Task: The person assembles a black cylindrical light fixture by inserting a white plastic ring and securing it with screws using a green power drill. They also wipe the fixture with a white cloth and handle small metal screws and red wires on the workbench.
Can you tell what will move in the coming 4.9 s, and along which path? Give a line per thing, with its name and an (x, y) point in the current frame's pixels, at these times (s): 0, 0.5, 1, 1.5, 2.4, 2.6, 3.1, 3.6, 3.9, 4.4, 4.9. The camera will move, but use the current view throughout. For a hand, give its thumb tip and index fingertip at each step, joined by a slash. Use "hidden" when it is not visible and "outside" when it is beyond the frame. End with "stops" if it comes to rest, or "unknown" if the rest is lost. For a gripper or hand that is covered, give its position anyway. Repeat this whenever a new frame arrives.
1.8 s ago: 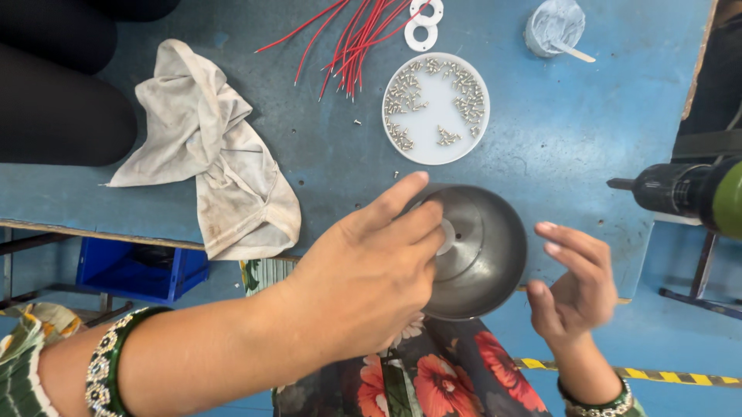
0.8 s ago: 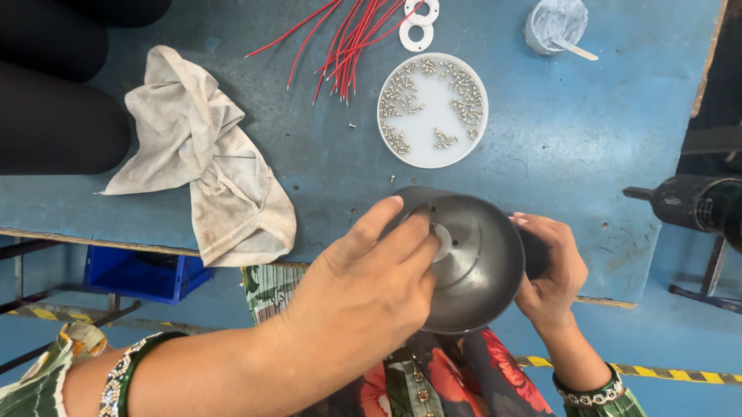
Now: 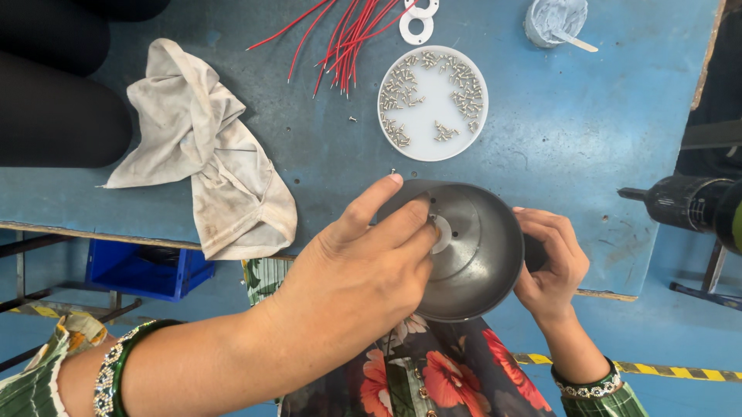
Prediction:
black cylindrical light fixture: (456, 250) (455, 253) (447, 244) (452, 244) (447, 229) (447, 229) (447, 229) (447, 229) (447, 229) (445, 240) (451, 248)
green power drill: (714, 208) (714, 208) (714, 208) (714, 208) outside (717, 198) (700, 221) (699, 225) (700, 232) (687, 256) (686, 259)
left hand: (400, 274)/(409, 252) (410, 289)/(426, 252) (424, 272)/(432, 251) (415, 172)/(406, 154) (458, 204)/(455, 184) (438, 241)/(451, 225) (421, 234)/(433, 221) (418, 230)/(430, 219) (419, 285)/(421, 237) (404, 328)/(390, 251) (406, 284)/(411, 251)
right hand: (502, 240)/(517, 224) (502, 241)/(516, 226) (497, 237)/(514, 219) (506, 238)/(521, 222) (726, 213)/(734, 190) (724, 214)/(731, 193) (726, 216)/(729, 193) (725, 224)/(723, 197) (733, 235)/(729, 207) (735, 270)/(727, 243) outside/(731, 255)

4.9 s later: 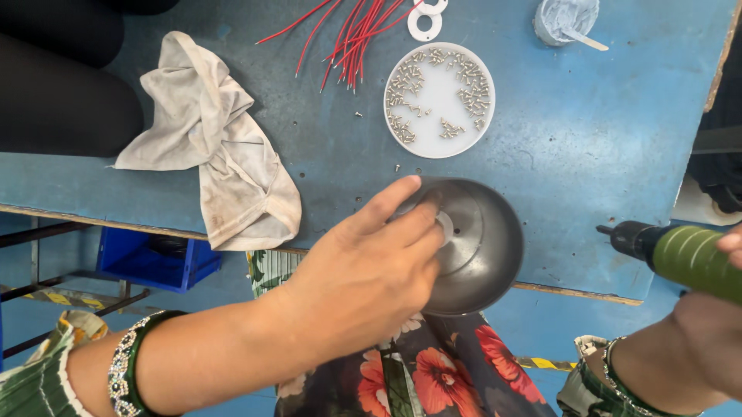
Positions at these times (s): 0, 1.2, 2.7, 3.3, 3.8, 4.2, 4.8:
black cylindrical light fixture: (456, 246) (453, 247) (461, 228) (392, 258) (422, 247) (417, 244) (421, 237)
green power drill: (693, 258) (690, 268) (691, 170) stops
left hand: (412, 280)/(417, 249) (399, 278)/(400, 255) (439, 251)/(458, 226) (387, 259)/(403, 238) (409, 257)/(408, 239) (406, 251)/(405, 232) (414, 255)/(413, 240)
right hand: outside/(739, 254) outside/(732, 271) (526, 270)/(590, 176) (387, 275)/(439, 197) (387, 266)/(402, 207) (392, 272)/(397, 215) (399, 274)/(399, 215)

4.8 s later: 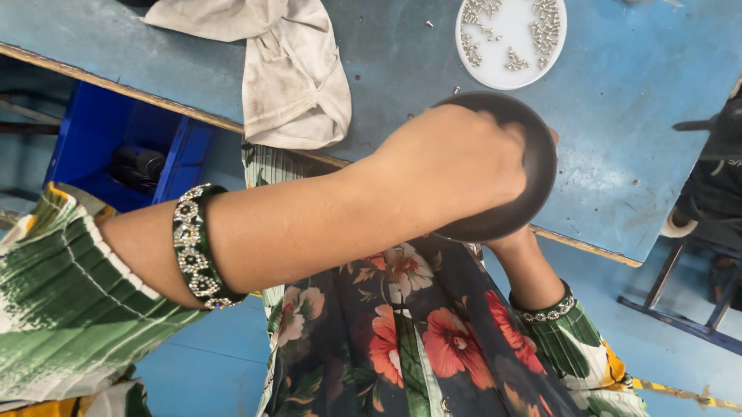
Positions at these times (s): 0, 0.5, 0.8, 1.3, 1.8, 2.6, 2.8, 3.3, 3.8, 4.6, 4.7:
black cylindrical light fixture: (483, 167) (496, 165) (493, 160) (504, 167) (514, 174) (523, 177) (518, 187) (518, 190) (521, 187) (517, 183) (515, 183)
left hand: (478, 179)/(480, 166) (489, 179)/(491, 169) (487, 183)/(488, 179) (511, 184)/(506, 179) (511, 187)/(507, 187) (443, 236)/(434, 172) (448, 222)/(447, 182) (455, 205)/(448, 186) (453, 200)/(448, 187) (447, 221)/(446, 198) (450, 222)/(450, 197)
right hand: (433, 213)/(451, 152) (432, 209)/(449, 150) (432, 210)/(451, 152) (506, 239)/(534, 215) (521, 243)/(499, 211) (534, 243)/(511, 203) (536, 249)/(510, 210) (531, 248)/(522, 219) (533, 238)/(523, 223) (525, 237)/(518, 207) (537, 237)/(543, 208)

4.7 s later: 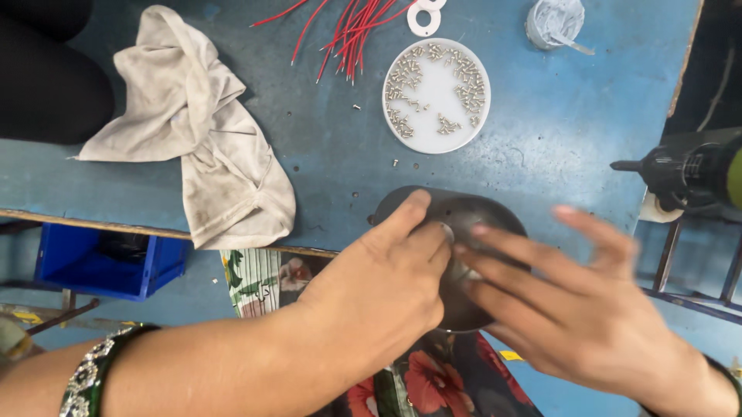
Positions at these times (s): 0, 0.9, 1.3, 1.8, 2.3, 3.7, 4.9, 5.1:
black cylindrical light fixture: (459, 258) (458, 255) (459, 248) (456, 250) (457, 245) (456, 241) (484, 261) (484, 261)
small metal screw: hidden hidden hidden hidden (493, 127) (522, 218) (551, 263) hidden
left hand: (403, 310)/(403, 277) (393, 299)/(389, 276) (398, 295)/(397, 270) (404, 307)/(408, 263) (402, 294)/(410, 258) (401, 269)/(400, 258) (558, 291)/(549, 270) (536, 281)/(528, 262)
right hand: (488, 314)/(487, 287) (503, 360)/(543, 328) (648, 343)/(645, 304) (458, 128)/(463, 118) (492, 138)/(498, 127) (519, 233)/(525, 222) (553, 241)/(644, 222) (538, 239)/(629, 220)

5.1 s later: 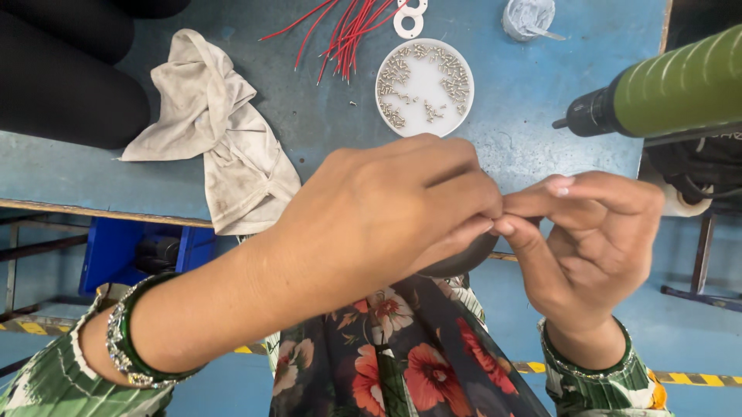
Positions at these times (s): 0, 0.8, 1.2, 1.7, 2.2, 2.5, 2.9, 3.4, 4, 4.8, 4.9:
left hand: (483, 231)/(472, 213) (426, 205)/(423, 205) (425, 202)/(422, 202) (427, 205)/(427, 206) (422, 232)/(437, 219) (416, 205)/(424, 197) (419, 212)/(423, 204) (417, 215)/(432, 199) (426, 225)/(432, 215) (425, 222)/(426, 215) (414, 223)/(419, 215)
right hand: (503, 210)/(573, 181) (590, 218)/(655, 200) (590, 216)/(652, 202) (587, 216)/(641, 203) (575, 216)/(620, 203) (585, 219)/(627, 208) (577, 220)/(617, 207) (532, 226)/(556, 210) (502, 239)/(517, 219) (490, 240)/(502, 221) (492, 240)/(504, 221)

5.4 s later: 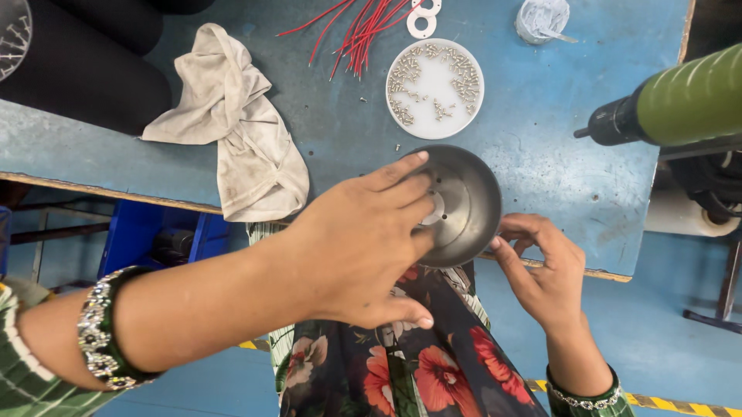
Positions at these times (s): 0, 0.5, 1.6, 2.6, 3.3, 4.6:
black cylindrical light fixture: (441, 206) (442, 217) (435, 205) (452, 205) (457, 206) (447, 196)
green power drill: (689, 98) (689, 98) hidden (669, 128) (648, 88) (679, 228)
left hand: (425, 322)/(413, 229) (419, 313)/(399, 237) (406, 268)/(401, 245) (423, 248)/(414, 239) (433, 253)/(424, 230) (410, 243)/(411, 233)

